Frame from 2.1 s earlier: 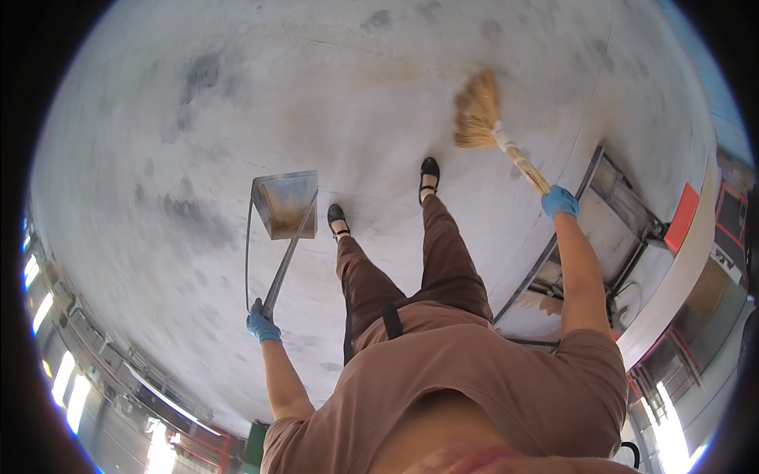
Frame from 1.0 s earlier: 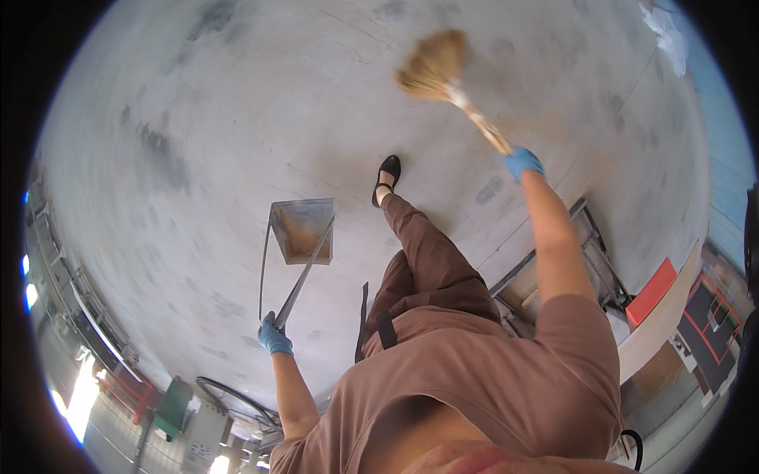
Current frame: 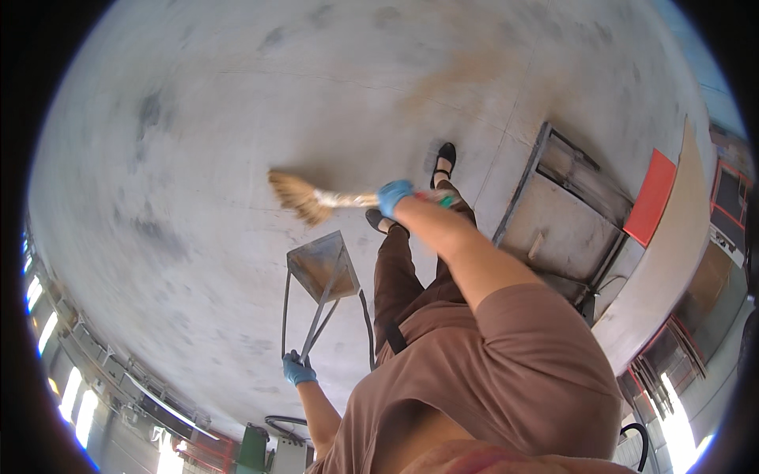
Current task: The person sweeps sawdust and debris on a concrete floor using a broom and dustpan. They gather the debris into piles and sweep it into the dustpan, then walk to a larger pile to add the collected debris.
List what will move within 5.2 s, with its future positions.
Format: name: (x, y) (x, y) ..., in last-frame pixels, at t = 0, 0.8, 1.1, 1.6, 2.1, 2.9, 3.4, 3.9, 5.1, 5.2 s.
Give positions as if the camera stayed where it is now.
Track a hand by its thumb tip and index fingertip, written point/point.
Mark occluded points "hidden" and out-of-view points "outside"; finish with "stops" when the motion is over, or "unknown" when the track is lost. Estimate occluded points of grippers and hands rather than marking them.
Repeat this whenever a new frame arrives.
straw broom: (332, 199) (578, 52) outside outside (601, 42) outside (620, 57) (642, 69) (606, 101) (596, 90)
long-handled metal dustpan: (323, 273) (340, 107) (347, 58) (351, 30) outside outside outside outside (593, 17) (595, 20)
left hand: (285, 352)/(289, 352) (249, 199)/(255, 201) (258, 118)/(259, 119) (277, 59)/(275, 61) (314, 4)/(315, 7) outside outside outside outside outside
right hand: (388, 201)/(389, 198) (609, 116)/(611, 113) (546, 57)/(545, 55) (480, 25)/(479, 29) (620, 82)/(621, 85) (549, 4)/(547, 7) (621, 77)/(617, 83) (629, 69)/(624, 72) (587, 78)/(581, 75) (579, 65)/(571, 64)

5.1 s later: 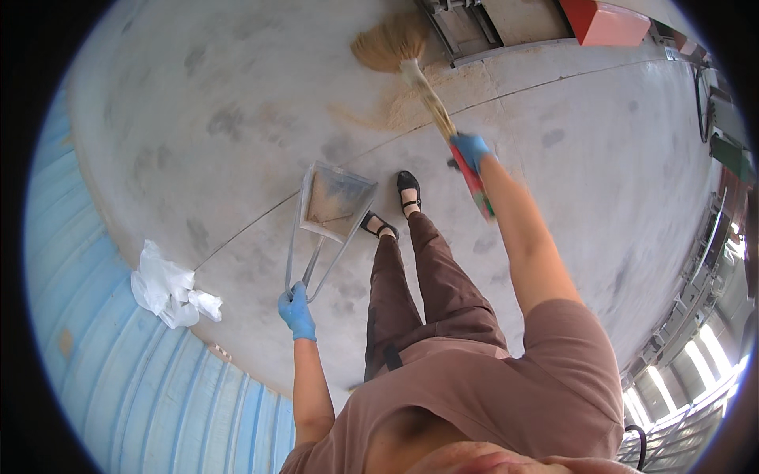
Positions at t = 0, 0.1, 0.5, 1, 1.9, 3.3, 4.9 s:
straw broom: (416, 78) (434, 108) (475, 143) (512, 146) (406, 159) (456, 129) (316, 217)
long-handled metal dustpan: (333, 210) (333, 205) (326, 181) (300, 158) (285, 205) (299, 182) (284, 191)
left hand: (299, 283)/(299, 289) (298, 277)/(298, 283) (277, 244)/(276, 250) (263, 194)/(257, 209) (264, 253)/(264, 265) (282, 208)/(273, 223) (265, 205)/(260, 211)
right hand: (452, 139)/(449, 143) (473, 172)/(469, 173) (533, 262)/(534, 250) (510, 209)/(510, 211) (456, 259)/(462, 245) (517, 225)/(513, 191) (371, 273)/(360, 259)

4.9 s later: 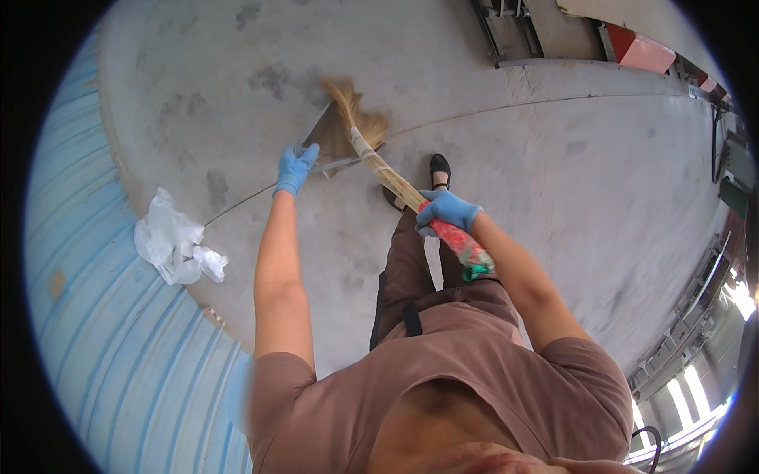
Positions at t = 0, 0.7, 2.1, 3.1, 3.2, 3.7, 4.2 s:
straw broom: (375, 161) (426, 103) outside hidden hidden hidden hidden
long-handled metal dustpan: (339, 137) (291, 132) outside hidden hidden hidden hidden
left hand: (318, 146)/(310, 153) (238, 163)/(243, 164) unknown
right hand: (421, 222)/(409, 209) (480, 191)/(471, 163) outside unknown

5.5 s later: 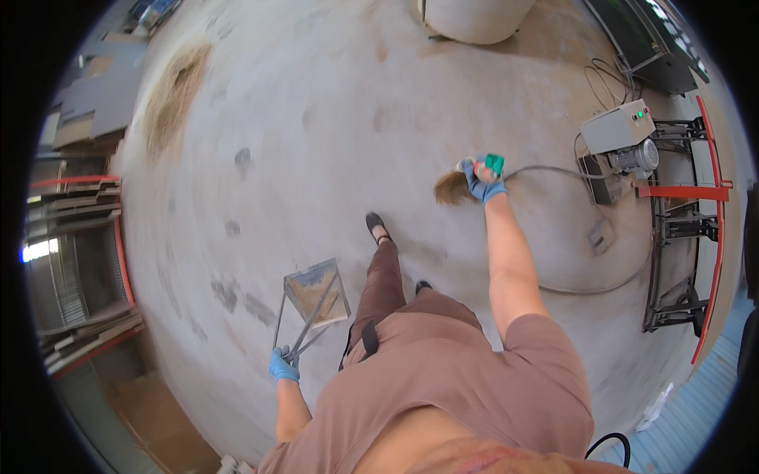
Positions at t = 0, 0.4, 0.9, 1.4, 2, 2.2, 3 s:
straw broom: (465, 177) (433, 87) (434, 47) (523, 52) (462, 128) (488, 82) (507, 81)
long-handled metal dustpan: (314, 300) (301, 193) (340, 96) (380, 74) (384, 50) (381, 45) (429, 70)
left hand: (275, 348)/(280, 348) (244, 226)/(247, 227) (263, 117)/(265, 122) (306, 64)/(304, 69) (326, 37)/(326, 40) (322, 33)/(323, 37) (360, 32)/(363, 38)
right hand: (482, 158)/(475, 159) (431, 132)/(427, 133) (443, 64)/(441, 69) (514, 82)/(514, 84) (472, 132)/(465, 129) (501, 77)/(498, 74) (524, 114)/(522, 117)

